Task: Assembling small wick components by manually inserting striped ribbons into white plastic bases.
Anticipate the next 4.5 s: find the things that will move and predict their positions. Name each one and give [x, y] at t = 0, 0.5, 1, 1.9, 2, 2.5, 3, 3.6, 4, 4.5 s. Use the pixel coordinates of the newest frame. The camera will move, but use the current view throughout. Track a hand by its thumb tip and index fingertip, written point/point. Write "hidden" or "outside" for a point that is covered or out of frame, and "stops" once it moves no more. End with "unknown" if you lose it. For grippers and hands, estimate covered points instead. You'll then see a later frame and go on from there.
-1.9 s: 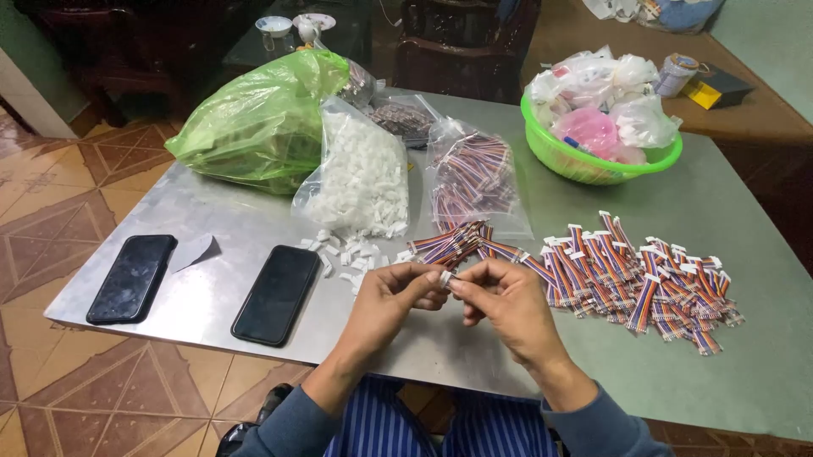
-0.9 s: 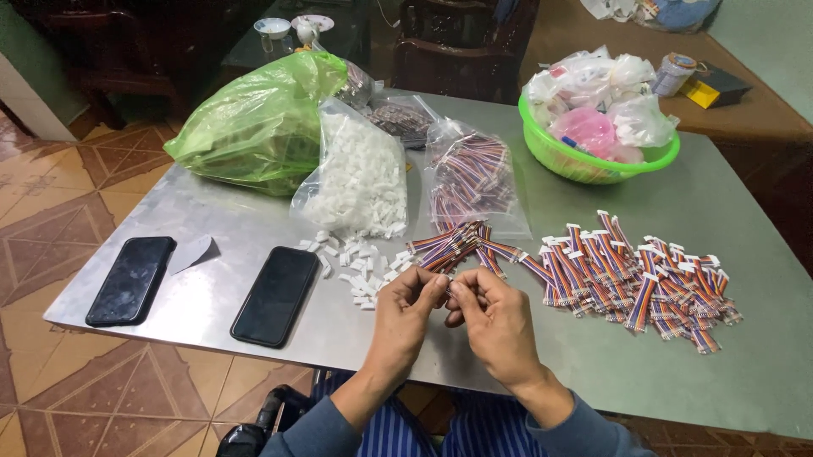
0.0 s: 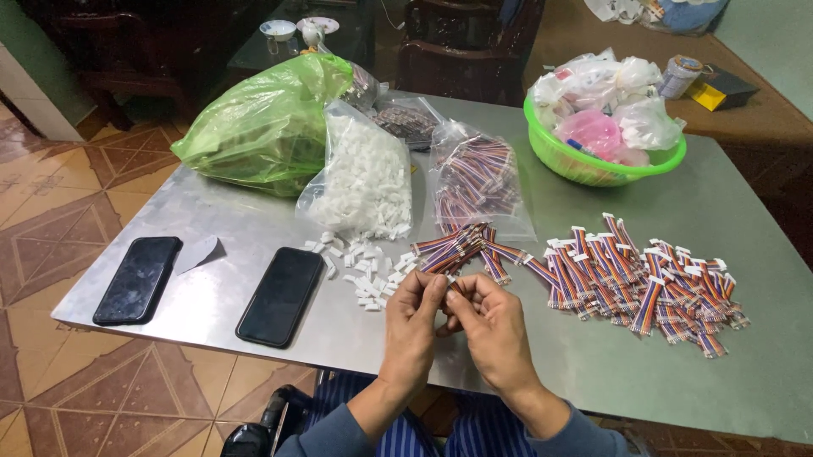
striped ribbon with white base: [455, 288] [454, 288] [489, 281] [524, 270] [540, 267] hidden hidden hidden hidden hidden
striped ribbon: hidden hidden hidden hidden hidden [443, 259] [459, 274] [466, 285] [477, 295] [490, 334]
left hand: [443, 278]/[440, 300] [441, 274]/[441, 299] [415, 265]/[420, 256] [412, 290]/[419, 272] [413, 288]/[418, 274] [449, 288]/[432, 258] [459, 306]/[440, 267] [465, 317]/[455, 264] [441, 351]/[429, 341] [452, 343]/[435, 345]
right hand: [446, 293]/[447, 303] [445, 290]/[449, 306] [481, 265]/[481, 275] [512, 254]/[513, 258] [532, 251]/[534, 255] [533, 249]/[534, 251] [450, 298]/[452, 294] [453, 283]/[458, 287] [471, 292]/[479, 301] [481, 331]/[487, 342]

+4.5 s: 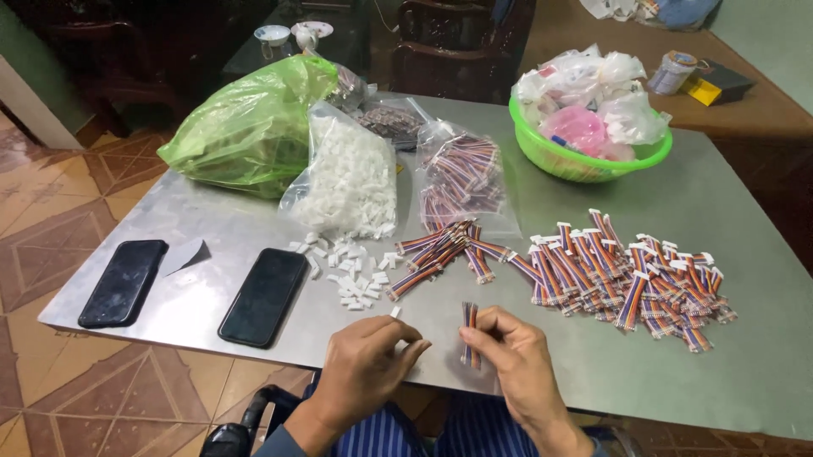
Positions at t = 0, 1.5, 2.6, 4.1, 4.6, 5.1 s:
striped ribbon: [470, 334] [421, 288] [439, 343] [451, 274] [445, 280] [441, 287]
left hand: [429, 344]/[412, 346] [426, 315]/[407, 282] [422, 306]/[418, 309] [379, 273]/[379, 262] [396, 312]/[391, 309] [420, 299]/[416, 286]
right hand: [461, 331]/[467, 343] [415, 292]/[414, 292] [416, 322]/[430, 332] [448, 273]/[448, 279] [440, 282]/[442, 287] [437, 289]/[441, 293]

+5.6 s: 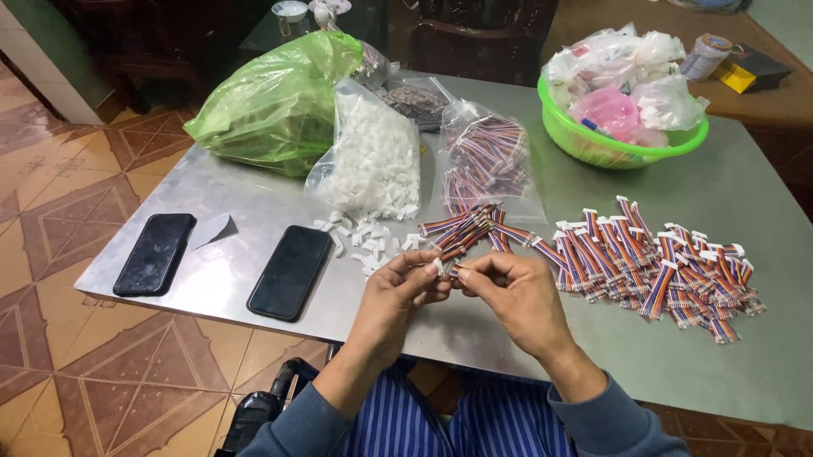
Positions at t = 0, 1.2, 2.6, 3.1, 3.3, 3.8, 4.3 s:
striped ribbon: [459, 272] [461, 278] [468, 286] [464, 281] [465, 280] [475, 282] [472, 281]
small white plastic base: [438, 267] [448, 274] stops
left hand: [435, 267]/[439, 256] [443, 274]/[449, 261] [454, 284]/[457, 265] stops
right hand: [459, 276]/[457, 278] [463, 283]/[460, 291] stops

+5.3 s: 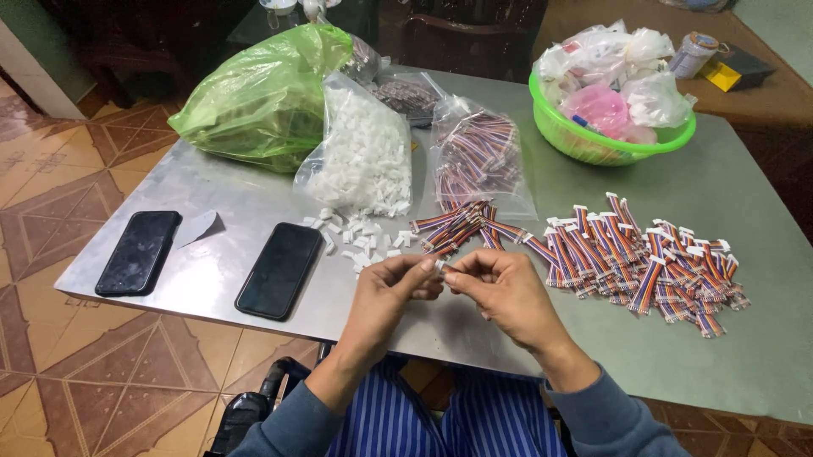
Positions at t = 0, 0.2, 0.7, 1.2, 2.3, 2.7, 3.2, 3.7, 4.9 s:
striped ribbon: [455, 272] [451, 275] [451, 276] [449, 276] [451, 273] [451, 266] [587, 238] hidden hidden
striped ribbon: hidden hidden hidden hidden hidden hidden hidden [425, 262] [452, 275]
left hand: [435, 261]/[441, 260] [430, 263]/[435, 269] [440, 262]/[445, 272] [432, 262]/[438, 283] [432, 258]/[437, 280] [419, 250]/[430, 271] [409, 272]/[419, 262] [421, 276]/[425, 255] [457, 303]/[434, 252]
right hand: [449, 280]/[448, 277] [443, 286]/[440, 274] [449, 271]/[442, 278] [433, 285]/[440, 280] [444, 278]/[440, 285] [446, 275]/[448, 282] [577, 246]/[591, 244] [524, 249]/[526, 224] [439, 269]/[447, 273]

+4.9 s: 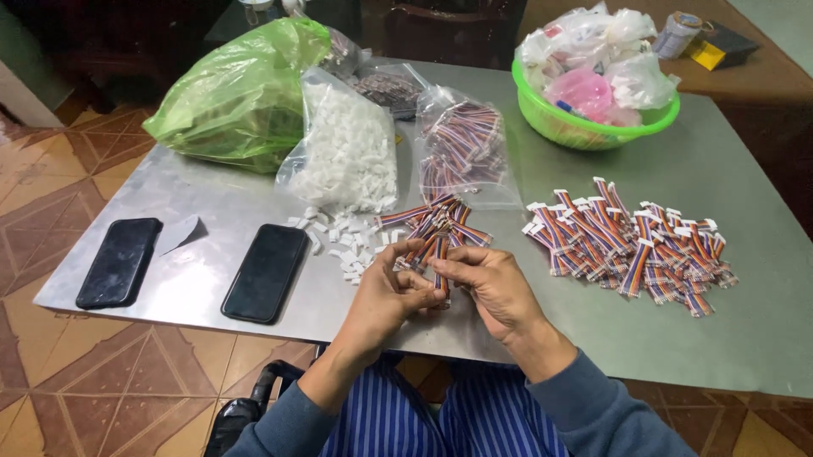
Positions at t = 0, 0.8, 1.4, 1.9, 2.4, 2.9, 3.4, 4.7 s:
striped ribbon: [441, 269] [448, 310] [430, 274] [440, 265] [452, 253] [453, 259] [452, 259] [454, 273]
left hand: [446, 297]/[422, 246] [442, 276]/[437, 272] [423, 265]/[424, 272] [438, 268]/[428, 251] [381, 273]/[382, 260] [398, 261]/[395, 257] [426, 259]/[431, 253] [439, 267]/[440, 251]
right hand: [427, 264]/[435, 267] [420, 294]/[431, 298] [424, 277]/[427, 288] [433, 266]/[435, 273] [449, 253]/[449, 257] [448, 264]/[448, 267] [453, 265]/[450, 273] [451, 276]/[449, 283]

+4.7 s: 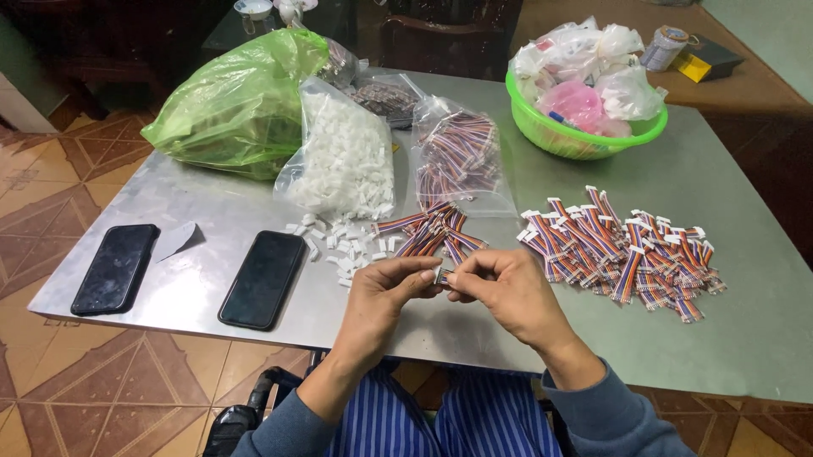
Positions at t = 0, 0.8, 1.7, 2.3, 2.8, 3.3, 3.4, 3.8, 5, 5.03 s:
striped ribbon: [451, 279] [449, 275] [447, 277] [446, 277] [443, 273] [437, 277] stops
left hand: [436, 273]/[437, 258] [438, 277]/[439, 258] [434, 276]/[437, 258] [428, 276]/[433, 259] [423, 267]/[429, 256] [425, 263]/[430, 271] [425, 263]/[430, 271] [425, 260]/[433, 276] [422, 262]/[428, 279] [422, 263]/[425, 282]
right hand: [448, 282]/[446, 289] [451, 277]/[443, 281] [446, 278]/[443, 279] [442, 280]/[440, 283] [440, 278]/[438, 285] [435, 275]/[429, 280] [436, 274]/[430, 282] [436, 272]/[428, 279] [426, 282]/[426, 288] [426, 282]/[427, 289]

